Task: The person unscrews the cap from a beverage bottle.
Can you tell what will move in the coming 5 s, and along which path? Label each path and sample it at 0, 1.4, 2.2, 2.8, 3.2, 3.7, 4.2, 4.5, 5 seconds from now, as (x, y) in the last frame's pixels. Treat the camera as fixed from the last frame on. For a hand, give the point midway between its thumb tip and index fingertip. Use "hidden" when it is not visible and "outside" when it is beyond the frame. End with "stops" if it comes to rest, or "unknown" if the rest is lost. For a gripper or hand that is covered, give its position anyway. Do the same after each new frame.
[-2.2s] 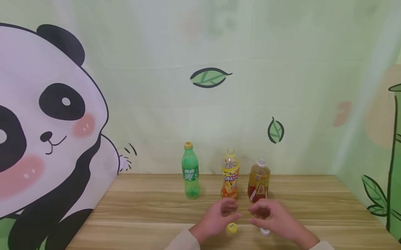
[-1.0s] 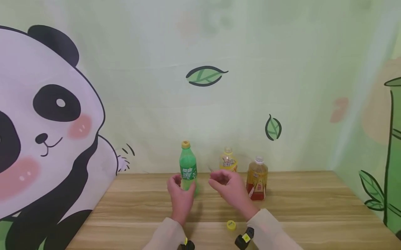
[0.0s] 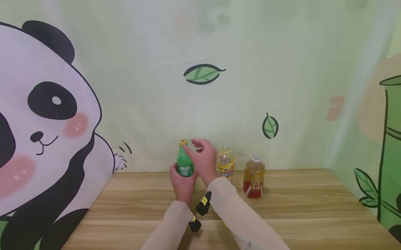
green plastic soda bottle: (185, 168) (186, 169) (199, 179) (214, 190) (220, 197) (224, 206) stops
golden yellow soda bottle cap: (183, 142) (185, 144) (196, 147) (212, 157) (220, 164) (224, 171) (227, 172) stops
left hand: (188, 162) (190, 162) (202, 170) (217, 181) (223, 188) (228, 197) (230, 195) stops
right hand: (186, 142) (181, 142) (191, 146) (205, 156) (212, 161) (216, 169) stops

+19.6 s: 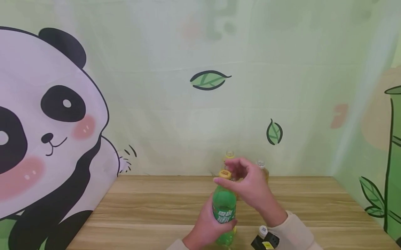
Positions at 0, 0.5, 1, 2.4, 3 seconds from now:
green plastic soda bottle: (224, 210) (223, 209) (219, 207) (195, 173) (196, 174)
golden yellow soda bottle cap: (225, 174) (224, 174) (224, 171) (194, 227) (193, 230)
left hand: (229, 200) (228, 200) (223, 196) (198, 166) (198, 167)
right hand: (217, 168) (216, 170) (218, 168) (190, 220) (190, 224)

